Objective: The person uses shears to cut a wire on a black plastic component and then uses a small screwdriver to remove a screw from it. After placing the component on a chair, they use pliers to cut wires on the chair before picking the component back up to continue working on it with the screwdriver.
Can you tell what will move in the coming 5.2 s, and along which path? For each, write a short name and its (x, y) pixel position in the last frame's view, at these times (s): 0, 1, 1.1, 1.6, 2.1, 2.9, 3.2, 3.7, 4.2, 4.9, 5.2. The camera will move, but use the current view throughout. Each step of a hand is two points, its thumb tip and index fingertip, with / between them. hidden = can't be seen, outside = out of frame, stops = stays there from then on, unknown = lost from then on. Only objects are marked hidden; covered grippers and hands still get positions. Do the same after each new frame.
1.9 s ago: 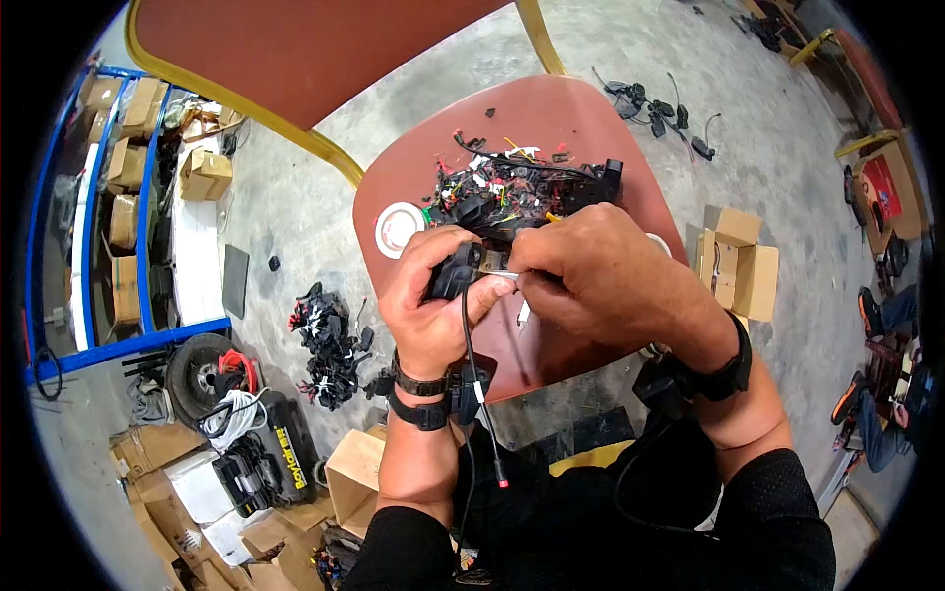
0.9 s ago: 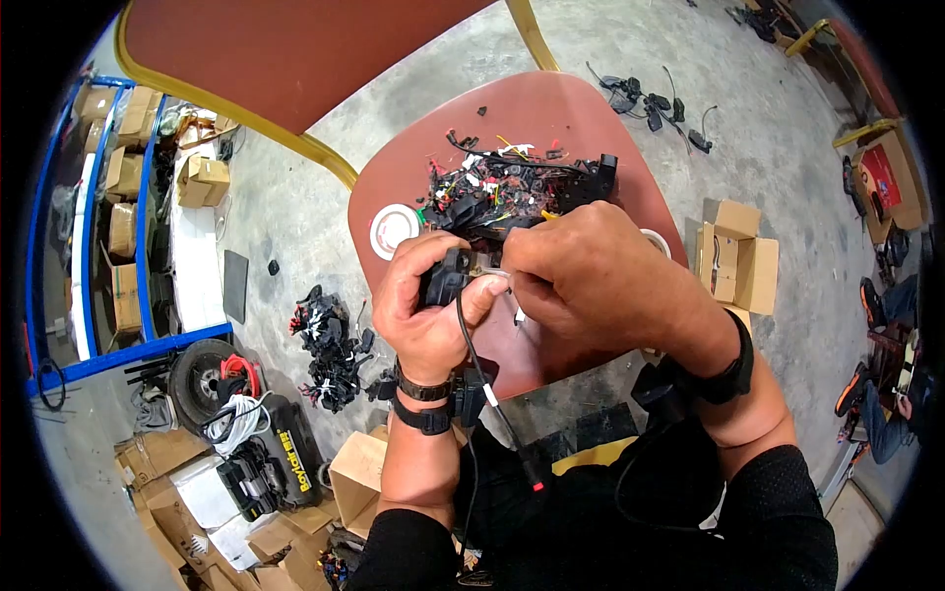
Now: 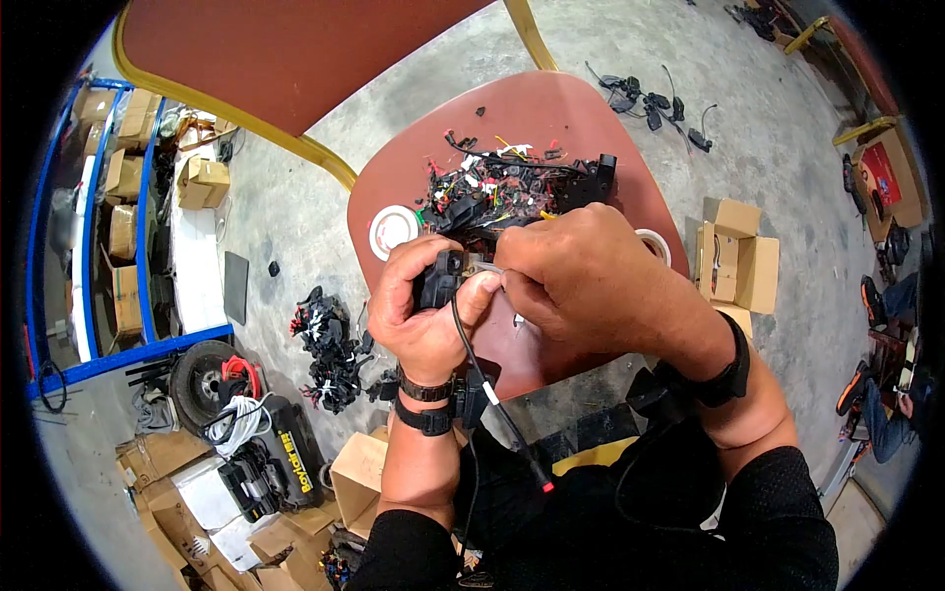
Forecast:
black plastic component with red-tipped cable: (437, 281) (421, 341) (434, 374) (388, 436) (425, 439) (438, 409) (436, 401) (429, 401) (433, 400) (442, 404) (442, 404)
small white strip of tape backing: (489, 269) (503, 299) (506, 309) (506, 310) hidden hidden hidden hidden hidden hidden hidden
left hand: (500, 278)/(449, 252) (428, 383)/(409, 337) (431, 417)/(420, 373) (390, 453)/(397, 449) (421, 444)/(424, 444) (440, 413)/(449, 422) (431, 410)/(435, 408) (435, 410)/(436, 406) (440, 413)/(437, 409) (484, 420)/(481, 416) (493, 419)/(492, 417)
right hand: (520, 273)/(531, 273) (531, 305)/(507, 293) (530, 310)/(503, 295) (523, 314)/(503, 295) (518, 339)/(496, 325) (521, 321)/(505, 302) stops

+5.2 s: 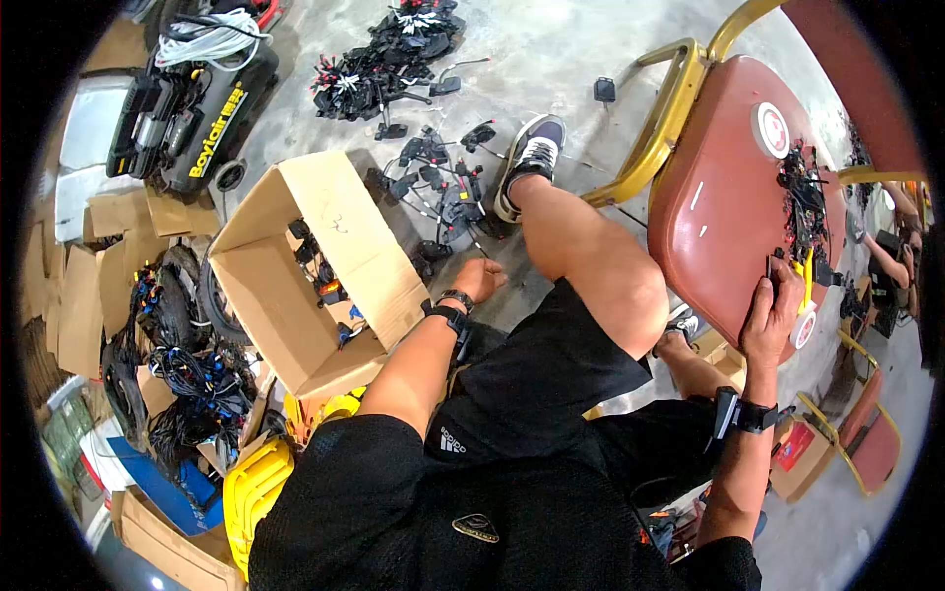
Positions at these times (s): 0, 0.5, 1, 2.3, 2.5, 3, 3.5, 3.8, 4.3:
black plastic component with thick black cable: (824, 273) (824, 273) (824, 273) (820, 269) (816, 270) (815, 264) (823, 268) (801, 259) (750, 240)
left hand: (506, 278)/(498, 273) (495, 261)/(495, 265) (486, 265)/(483, 269) (816, 170)/(815, 161) (816, 154)/(811, 143) (819, 174)/(817, 165) (836, 215)/(837, 197) (846, 222)/(839, 204) (823, 190)/(816, 201)
right hand: (768, 283)/(774, 261) (770, 284)/(775, 261) (768, 286)/(775, 267) (853, 276)/(856, 267) (851, 284)/(850, 268) (845, 286)/(845, 274) (859, 291)/(863, 280) (845, 285)/(848, 273) (840, 261)/(844, 250)

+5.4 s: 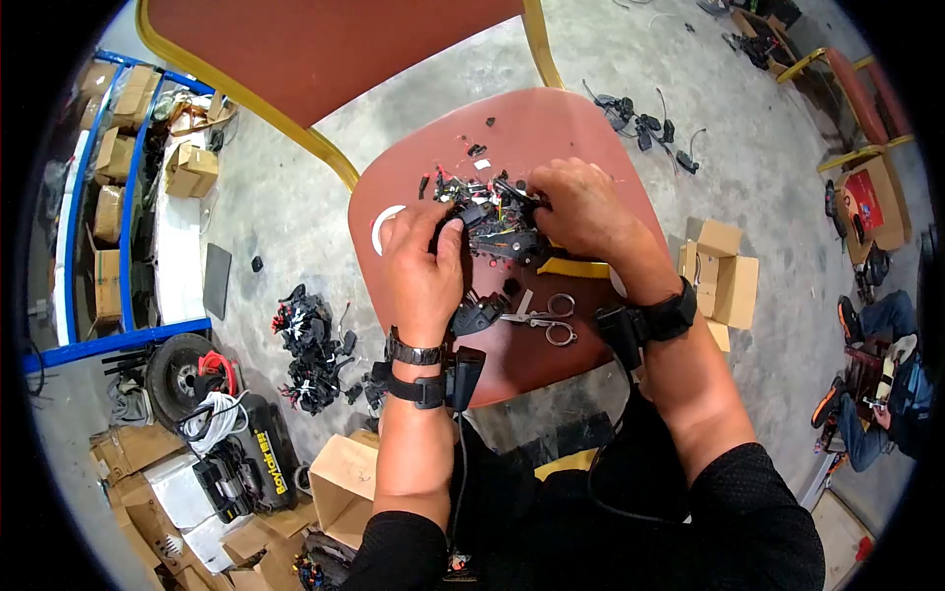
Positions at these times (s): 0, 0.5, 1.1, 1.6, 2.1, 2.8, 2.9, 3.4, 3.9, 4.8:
black plastic component with thin exposed wires: (461, 219) (397, 211) (379, 215) (378, 219) (383, 218) (382, 219) (384, 219) (388, 217) stops
L-shaped hex key screwdriver: (520, 194) (524, 195) (540, 202) (482, 237) (522, 187) (482, 236) (489, 228) (481, 236) (534, 193) (534, 205)
pile of wire and plastic scraps: (489, 211) (476, 202) (479, 207) (467, 205) (475, 205) (469, 204) (471, 203) (471, 204) (479, 206) (484, 200)
left hand: (451, 227)/(443, 206) (371, 219)/(377, 220) (353, 228)/(357, 227) (350, 232)/(355, 231) (356, 232)/(357, 229) (356, 232)/(358, 230) (360, 232)/(361, 230) (362, 230)/(364, 228) stops
right hand: (548, 204)/(539, 194) (544, 223)/(537, 192) (559, 221)/(548, 199) (502, 232)/(496, 225) (554, 198)/(548, 190) (504, 228)/(500, 226) (519, 222)/(513, 219) (500, 232)/(497, 225) (557, 191)/(553, 187) (556, 198)/(552, 191)

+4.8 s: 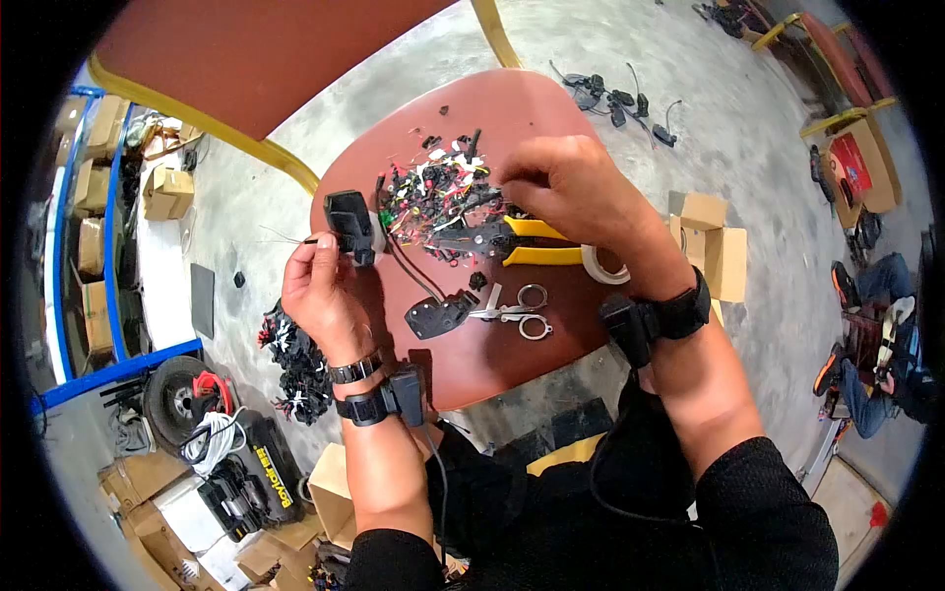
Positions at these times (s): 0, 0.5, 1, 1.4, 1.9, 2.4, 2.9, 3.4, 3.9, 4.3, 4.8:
black plastic component with thin exposed wires: (349, 225) (349, 227) (349, 229) (352, 229) (366, 228) (371, 236) (383, 253) (411, 267) (410, 270) (415, 250) (416, 238)
L-shaped hex key screwdriver: (489, 194) (584, 150) (502, 184) (510, 187) (534, 215) (514, 195) (502, 191) (411, 235) (406, 249) (419, 193) (426, 168)
yellow-handled wire stripper pliers: (509, 241) (509, 241) (493, 254) (486, 283) stops
pile of wire and plastic scraps: (437, 194) (465, 193) (430, 202) (442, 203) (452, 210) (441, 216) (398, 195) stops
left hand: (323, 237)/(323, 238) (321, 240)/(322, 241) (322, 241)/(321, 240) (324, 239)/(324, 238) (340, 239)/(339, 237) (334, 243)/(337, 241) (336, 248)/(333, 236) (356, 236)/(368, 228) (354, 238)/(365, 227) (353, 235)/(364, 233) (362, 231)/(375, 235)
right hand: (512, 182)/(508, 175) (613, 134)/(610, 139) (515, 177)/(508, 179) (526, 173)/(514, 169) (559, 203)/(549, 195) (538, 185)/(526, 177) (538, 187)/(538, 187) (458, 230)/(447, 231) (440, 264)/(435, 262) (435, 232)/(438, 224) (436, 210)/(438, 203)

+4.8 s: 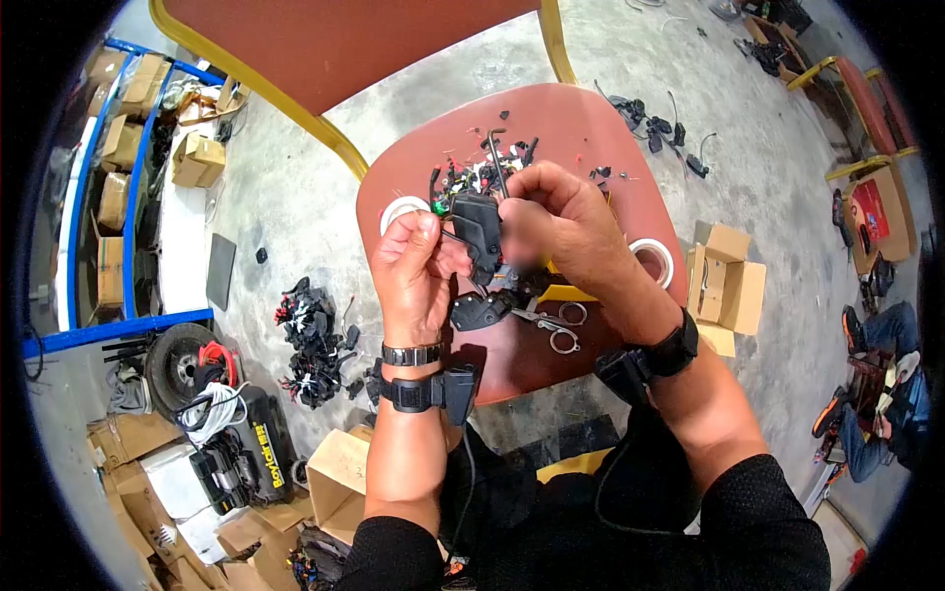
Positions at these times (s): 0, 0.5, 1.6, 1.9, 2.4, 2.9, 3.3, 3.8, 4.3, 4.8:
black plastic component with thin exposed wires: (477, 230) (485, 224) (444, 221) (441, 216) (431, 210) (438, 209) (437, 211) (442, 221) (444, 221) (435, 231)
L-shaped hex key screwdriver: (498, 165) (503, 159) (529, 221) (528, 231) (524, 230) (518, 227) (500, 231) (492, 246) (494, 247) (486, 247)
left hand: (422, 217)/(433, 223) (459, 230)/(463, 205) (438, 227)/(436, 207) (436, 228)/(423, 206) (442, 231)/(418, 207) (443, 226)/(425, 210) (443, 232)/(423, 216) (446, 245)/(425, 223) (447, 243)/(425, 221) (446, 258)/(414, 236)
right hand: (503, 206)/(503, 200) (503, 199)/(509, 193) (502, 237)/(499, 228) (497, 238)/(500, 227) (492, 238)/(496, 226) (485, 237)/(483, 224) (501, 223)/(485, 238) (503, 256)/(517, 256) (505, 250)/(512, 257) (511, 236)/(497, 266)

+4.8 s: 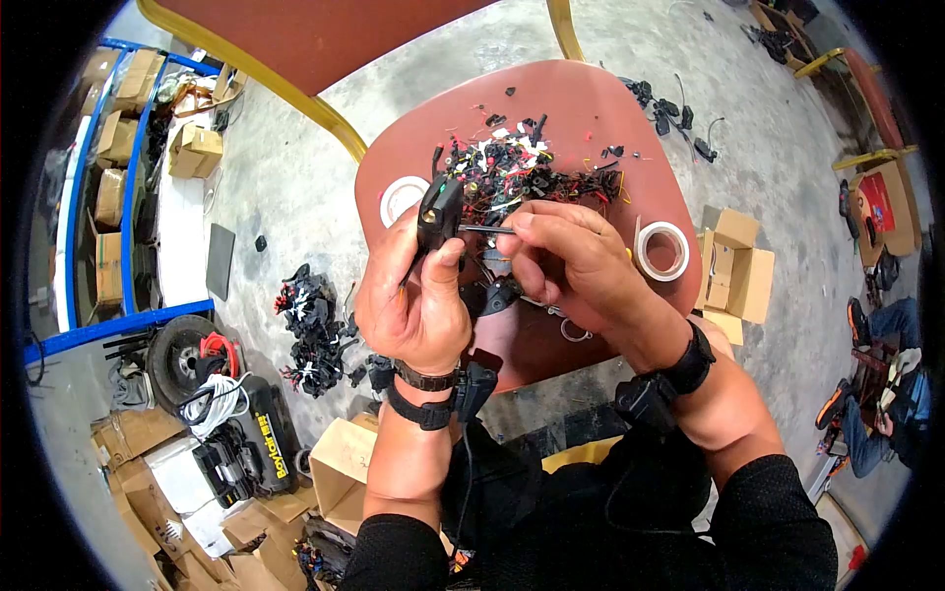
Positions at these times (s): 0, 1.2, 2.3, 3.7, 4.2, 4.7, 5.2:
left hand: (451, 241)/(416, 218) (442, 256)/(439, 196) (452, 238)/(436, 193) (432, 255)/(432, 195) (440, 254)/(434, 195) (437, 255)/(443, 200) (425, 262)/(427, 196)
right hand: (523, 217)/(507, 250) (521, 242)/(516, 250) (513, 243)/(519, 235) (507, 244)/(503, 249) (511, 260)/(525, 258) (510, 257)/(526, 261) (513, 230)/(498, 249)

